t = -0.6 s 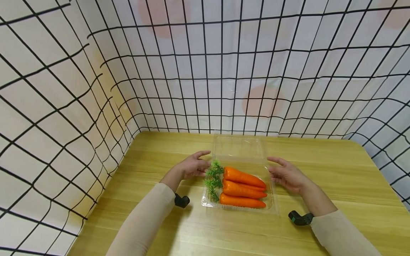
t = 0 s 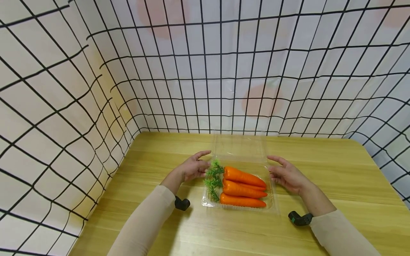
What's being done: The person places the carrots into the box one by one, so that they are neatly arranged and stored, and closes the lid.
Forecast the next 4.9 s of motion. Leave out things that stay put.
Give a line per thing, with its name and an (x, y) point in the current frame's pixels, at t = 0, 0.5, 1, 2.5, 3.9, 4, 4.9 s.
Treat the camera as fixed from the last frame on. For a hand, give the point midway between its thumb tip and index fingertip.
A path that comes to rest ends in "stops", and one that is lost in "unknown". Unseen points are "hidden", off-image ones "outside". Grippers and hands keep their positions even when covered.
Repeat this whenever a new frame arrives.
clear plastic clamshell box: (240, 181) (240, 180) (240, 176) (242, 173) (242, 175) stops
left hand: (213, 157) (213, 155) (213, 153) (214, 152) (212, 155) (212, 157) (208, 164)
right hand: (269, 162) (269, 161) (269, 157) (270, 156) (272, 157) (272, 157) (278, 166)

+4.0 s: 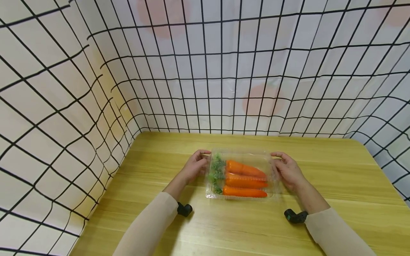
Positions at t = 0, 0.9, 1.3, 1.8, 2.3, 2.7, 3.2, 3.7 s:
clear plastic clamshell box: (242, 175) (241, 176) (242, 176) (241, 174) (240, 165) stops
left hand: (212, 156) (208, 164) (208, 173) (209, 174) (209, 168) stops
right hand: (273, 157) (279, 166) (282, 175) (279, 181) (275, 176) stops

